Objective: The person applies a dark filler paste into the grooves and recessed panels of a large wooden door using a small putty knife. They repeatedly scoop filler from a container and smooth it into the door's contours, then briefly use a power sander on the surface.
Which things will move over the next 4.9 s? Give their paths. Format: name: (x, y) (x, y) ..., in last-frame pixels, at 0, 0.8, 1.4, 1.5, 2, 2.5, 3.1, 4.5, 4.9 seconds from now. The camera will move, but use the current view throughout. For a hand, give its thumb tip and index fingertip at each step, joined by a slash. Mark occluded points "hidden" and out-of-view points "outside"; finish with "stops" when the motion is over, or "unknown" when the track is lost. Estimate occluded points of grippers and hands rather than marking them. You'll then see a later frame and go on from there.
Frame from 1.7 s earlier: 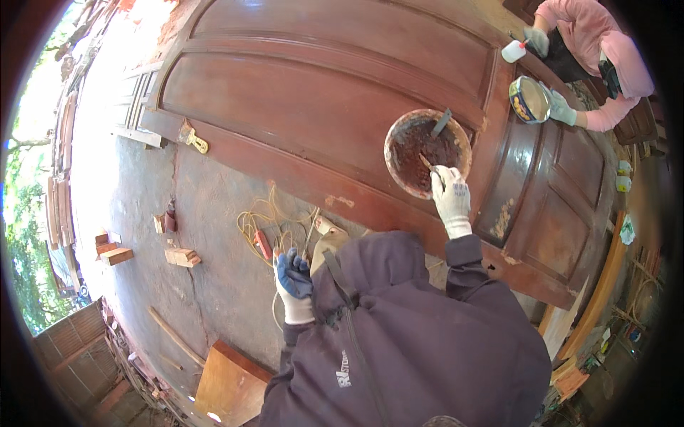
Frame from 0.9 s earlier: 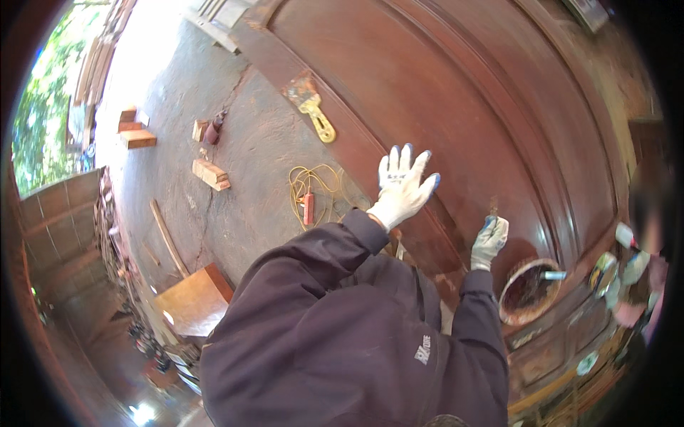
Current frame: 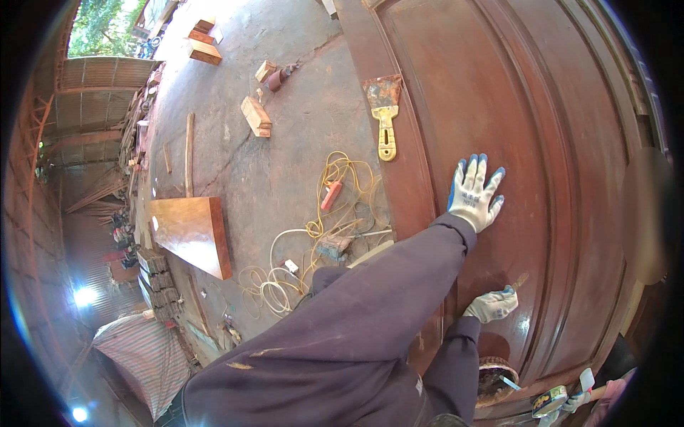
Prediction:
small narrow putty blade: (519, 282) (506, 281) (501, 276) (501, 277) (491, 271) (487, 253) (494, 247) (501, 237) (510, 237)
left hand: (501, 199)/(501, 168) (489, 198)/(493, 170) (483, 192)/(488, 163) (483, 192)/(489, 164) (476, 185)/(484, 157) (468, 169)/(477, 147) (469, 160)/(475, 138) (474, 156)/(478, 134) (482, 159)/(483, 137)
right hand: (509, 292)/(508, 289) (501, 290)/(499, 292) (496, 286)/(499, 286) (496, 285)/(499, 286) (489, 281)/(495, 282) (485, 273)/(492, 276) (491, 268)/(491, 274) (491, 263)/(493, 264) (498, 263)/(500, 264)

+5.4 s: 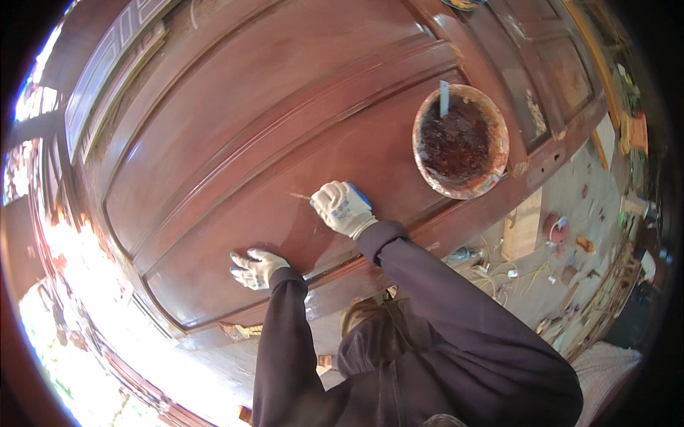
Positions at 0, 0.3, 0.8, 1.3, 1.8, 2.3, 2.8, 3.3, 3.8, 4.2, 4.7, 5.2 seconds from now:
round tub of dark filler paste: (461, 141) (461, 141) (461, 141) (461, 141) (461, 141) (444, 131) (451, 136) (565, 109) (574, 70) stops
small narrow putty blade: (300, 196) (310, 186) (343, 213) (475, 153) (463, 119) (465, 124) (465, 124) (465, 124) (465, 124) hidden hidden hidden
left hand: (249, 251)/(230, 255) (254, 247)/(234, 251) (220, 296)/(226, 277) (312, 313)/(317, 293) (356, 347)/(353, 327) (360, 320)/(362, 300) (354, 297)/(355, 276) (520, 203)/(513, 191) (538, 243)/(524, 235) (487, 314)/(473, 311) (420, 374)/(412, 374) (422, 359)/(425, 355)
right hand: (313, 204)/(317, 203) (318, 196)/(324, 195) (358, 224)/(358, 217) (491, 149)/(490, 139) (485, 115)/(482, 105) (474, 148)/(466, 150) (470, 145)/(469, 165) (572, 128)/(566, 141) (546, 79)/(534, 79) (455, 225)/(447, 209) (325, 307)/(300, 304) (235, 300)/(224, 299)

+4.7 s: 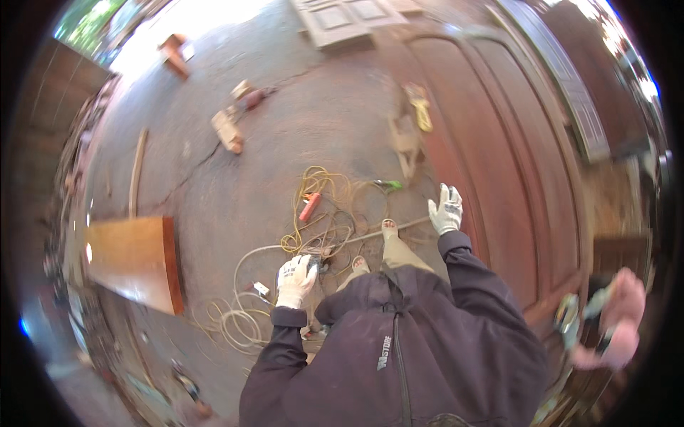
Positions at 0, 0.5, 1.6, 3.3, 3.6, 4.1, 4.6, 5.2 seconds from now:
round tub of dark filler paste: (498, 410) (498, 410) (498, 410) outside (371, 423) (341, 388) stops
wide scraper with yellow handle: (420, 108) hidden (472, 413) (462, 426) (377, 425) (341, 397) stops
left hand: (317, 268)/(311, 259) (350, 274)/(342, 276) (467, 415)/(466, 413) (459, 415)/(452, 413) (389, 414)/(385, 409) (356, 389)/(356, 387) (361, 391)/(359, 388) (341, 390)/(345, 393)
right hand: (432, 201)/(446, 185) (405, 113)/(409, 104) (370, 360)/(357, 368) (364, 292)/(368, 285) (343, 376)/(345, 373) (366, 375)/(366, 372) (377, 381)/(381, 378) (384, 369)/(387, 367)

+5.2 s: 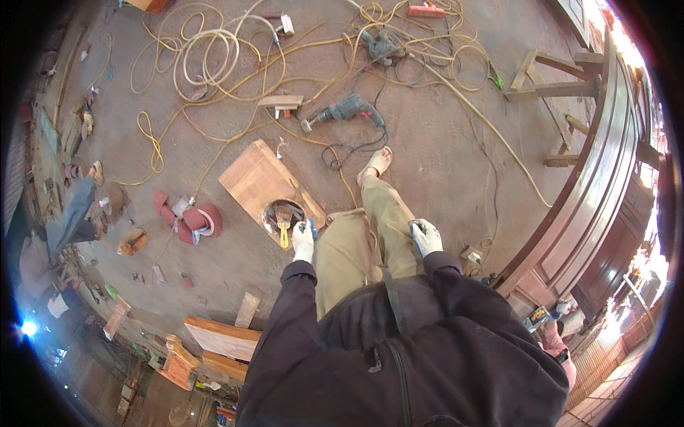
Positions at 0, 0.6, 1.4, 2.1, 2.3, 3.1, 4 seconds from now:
blue-gray power sander: (382, 47) (382, 47) (387, 47) (405, 40) (432, 53) (579, 136) (615, 206)
left hand: (308, 218)/(309, 225) (349, 151)/(356, 158) (344, 158)/(329, 147) (357, 133)/(345, 126) (386, 99)/(376, 74) (534, 179)/(533, 149) (631, 234)/(612, 252)
right hand: (414, 224)/(413, 225) (430, 168)/(431, 163) (381, 72)/(391, 66) (401, 53)/(406, 53) (427, 74)/(431, 79) (582, 151)/(562, 163) (598, 215)/(594, 217)

